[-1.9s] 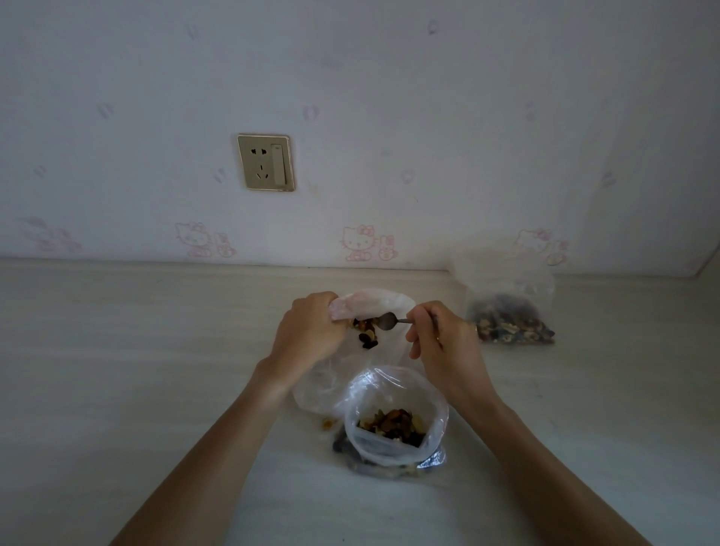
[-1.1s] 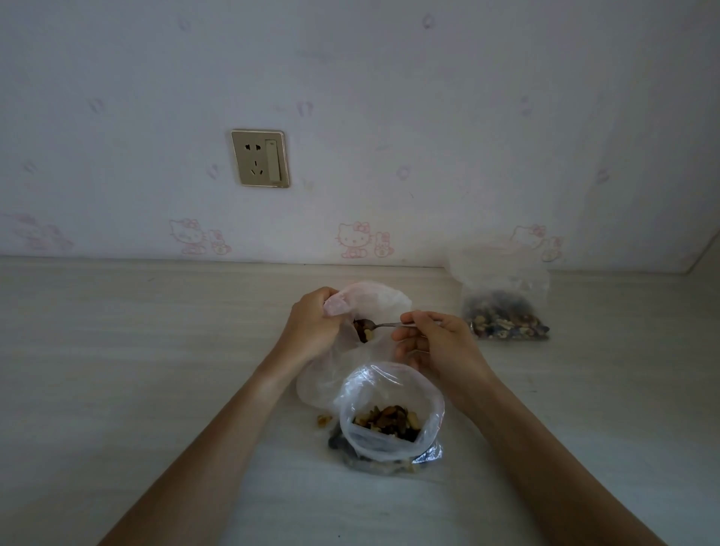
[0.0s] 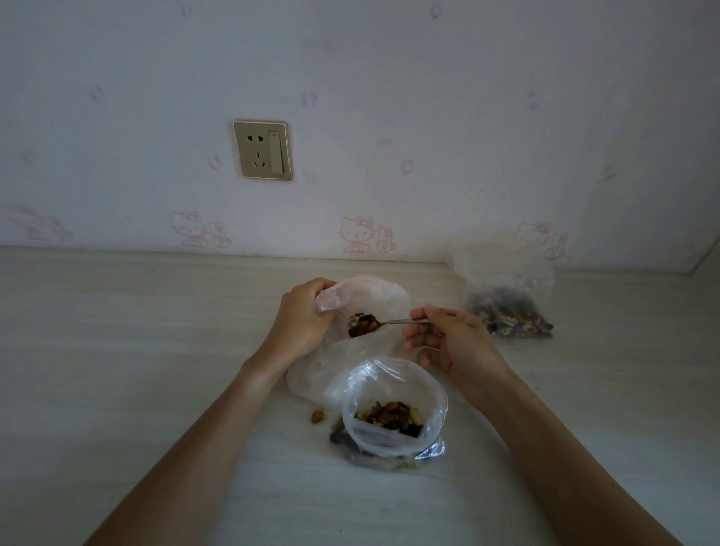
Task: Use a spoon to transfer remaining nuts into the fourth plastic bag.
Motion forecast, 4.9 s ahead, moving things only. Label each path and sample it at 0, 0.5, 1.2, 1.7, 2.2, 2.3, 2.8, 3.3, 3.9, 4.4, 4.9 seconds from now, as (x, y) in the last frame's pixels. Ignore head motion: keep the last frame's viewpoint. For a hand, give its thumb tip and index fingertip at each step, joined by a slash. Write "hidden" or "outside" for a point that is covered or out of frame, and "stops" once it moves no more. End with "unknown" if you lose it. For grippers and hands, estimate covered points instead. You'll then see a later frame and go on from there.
small metal spoon: (395, 322) (402, 305) (452, 399) (462, 401) (411, 311) (405, 317) (401, 330) (395, 333) (392, 335) (394, 330) (393, 327)
left hand: (334, 300)/(342, 293) (334, 302)/(333, 271) (365, 373)/(357, 394) (355, 362)/(349, 386) (357, 317)/(297, 281) (362, 323)/(301, 288) (346, 346)/(324, 353) (344, 328)/(344, 329) (338, 331)/(343, 325) (347, 342)/(338, 329) (346, 317)/(339, 333)
right hand: (426, 310)/(410, 319) (439, 294)/(418, 304) (497, 377)/(473, 398) (507, 391)/(482, 410) (439, 295)/(421, 310) (429, 295)/(413, 314) (432, 299)/(418, 321) (429, 312)/(412, 329) (426, 315)/(410, 334) (433, 317)/(414, 329) (427, 309)/(410, 325)

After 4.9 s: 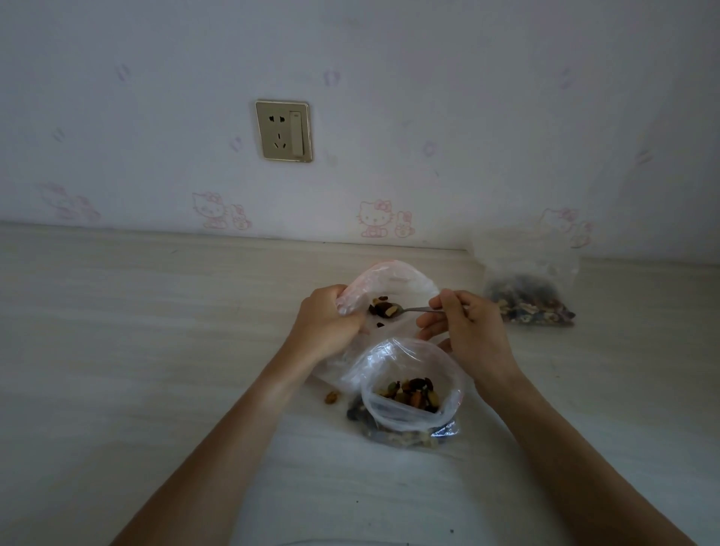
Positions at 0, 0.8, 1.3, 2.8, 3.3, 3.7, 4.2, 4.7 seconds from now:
small metal spoon: (413, 310) (422, 307) (469, 312) (422, 296) (426, 297) (427, 296) (422, 301) (430, 302)
left hand: (365, 299)/(358, 315) (353, 314)/(359, 301) (370, 285)/(362, 263) (370, 281)/(364, 290) (375, 274)/(381, 278) (380, 288)/(373, 279) (373, 287)/(373, 280) (382, 304)/(347, 286)
right hand: (448, 294)/(430, 309) (464, 295)/(446, 308) (524, 288)/(499, 310) (445, 276)/(433, 293) (452, 282)/(437, 296) (448, 286)/(434, 299) (451, 291)/(436, 302) (465, 285)/(452, 301)

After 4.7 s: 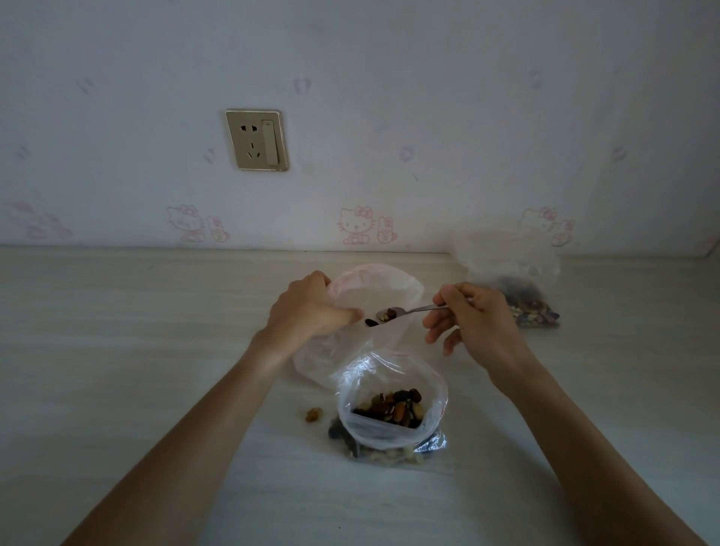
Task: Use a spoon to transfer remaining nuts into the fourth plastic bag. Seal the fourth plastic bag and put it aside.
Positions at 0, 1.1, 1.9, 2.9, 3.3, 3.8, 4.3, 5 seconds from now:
small metal spoon: (409, 311) (411, 309) (464, 387) (376, 338) (379, 345) (379, 345) (379, 345) hidden
thin white-pink plastic bag: (358, 323) (349, 325) (298, 468) stops
clear zip bag of nuts: (389, 410) (389, 410) (389, 410) (374, 401) (377, 404) (375, 410) (368, 393) (369, 395)
left hand: (363, 314)/(328, 296) (354, 323)/(346, 304) (344, 335)/(338, 340) (335, 380)/(336, 402) (334, 380)/(337, 399) (345, 394)/(358, 403) (319, 362)/(320, 359) (335, 367)/(327, 363)
right hand: (446, 291)/(433, 307) (445, 293)/(431, 307) (507, 326)/(487, 354) (416, 307)/(401, 322) (424, 318)/(431, 301) (417, 381)/(406, 409) (425, 349)/(424, 355) (405, 371)/(398, 376)

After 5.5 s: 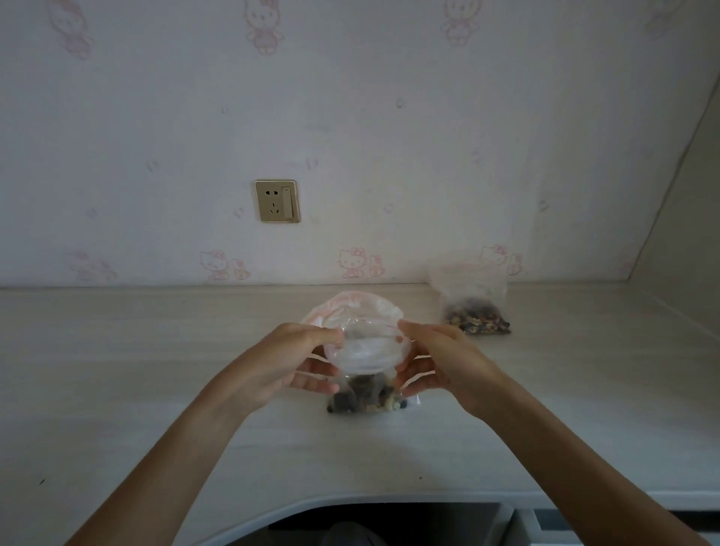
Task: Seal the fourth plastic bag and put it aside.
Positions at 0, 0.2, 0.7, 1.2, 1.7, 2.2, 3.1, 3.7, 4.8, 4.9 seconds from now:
clear zip bag of nuts: (368, 366) (370, 365) (364, 373) (370, 364) (368, 360) (372, 356) (368, 359) (362, 343) (376, 345) (376, 345)
left hand: (346, 336)/(345, 351) (336, 334)/(352, 338) (348, 343)/(328, 340) (344, 334)/(346, 340) (332, 336)/(326, 327) (342, 313)/(349, 323) (345, 308)/(342, 325) (300, 302)/(319, 301) (345, 290)/(354, 282) (357, 310)/(370, 292)
right hand: (400, 326)/(392, 347) (406, 338)/(389, 349) (391, 343)/(394, 342) (407, 322)/(392, 342) (404, 328)/(406, 327) (411, 318)/(389, 331) (383, 308)/(400, 320) (409, 292)/(402, 294) (407, 271)/(396, 263) (397, 278)/(387, 267)

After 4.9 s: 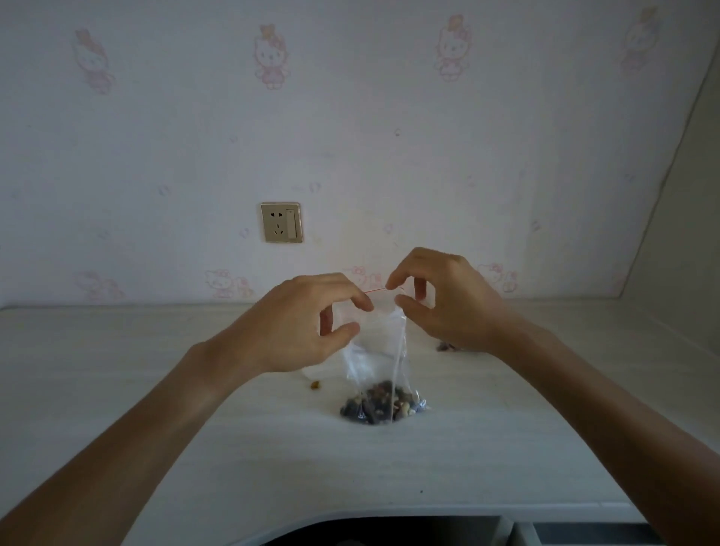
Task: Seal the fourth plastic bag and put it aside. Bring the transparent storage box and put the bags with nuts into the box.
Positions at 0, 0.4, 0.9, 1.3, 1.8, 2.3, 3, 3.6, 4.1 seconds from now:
clear zip bag of nuts: (378, 360) (380, 359) (372, 354) (374, 361) (374, 361) (395, 347) (477, 318) (480, 332) (480, 332)
left hand: (360, 327)/(372, 310) (353, 330)/(349, 323) (352, 322)/(329, 307) (353, 302)/(326, 322) (342, 350)/(320, 300) (373, 335)/(377, 342) (403, 419)/(407, 408) (266, 427)/(283, 414) outside
right hand: (397, 297)/(388, 287) (394, 314)/(382, 311) (400, 317)/(416, 302) (398, 293)/(414, 302) (414, 312)/(421, 297) (416, 363)/(405, 371) (499, 321)/(503, 320) (425, 376)/(413, 374) (244, 363)/(228, 380)

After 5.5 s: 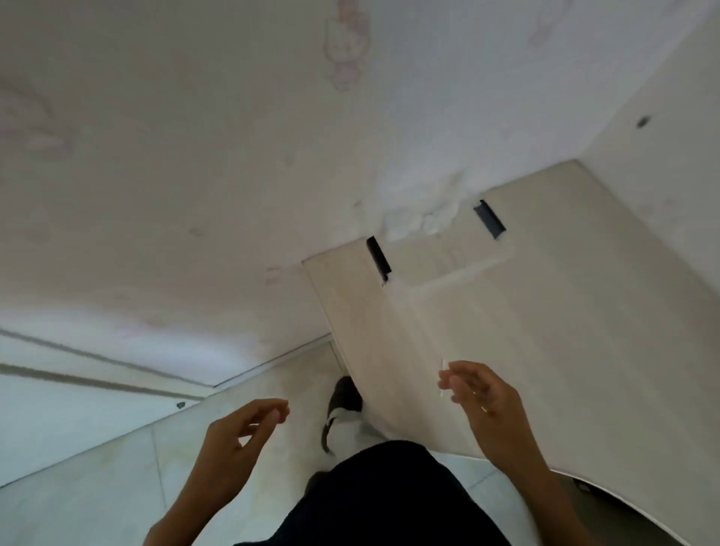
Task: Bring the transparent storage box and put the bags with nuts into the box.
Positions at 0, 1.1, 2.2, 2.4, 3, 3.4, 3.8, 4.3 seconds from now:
transparent storage box with black handles: (436, 250) (477, 261) outside outside outside outside outside outside
left hand: (274, 416)/(288, 409) (417, 238)/(416, 244) outside outside outside outside outside outside
right hand: (454, 380)/(448, 370) (559, 279)/(571, 280) outside outside outside outside outside outside

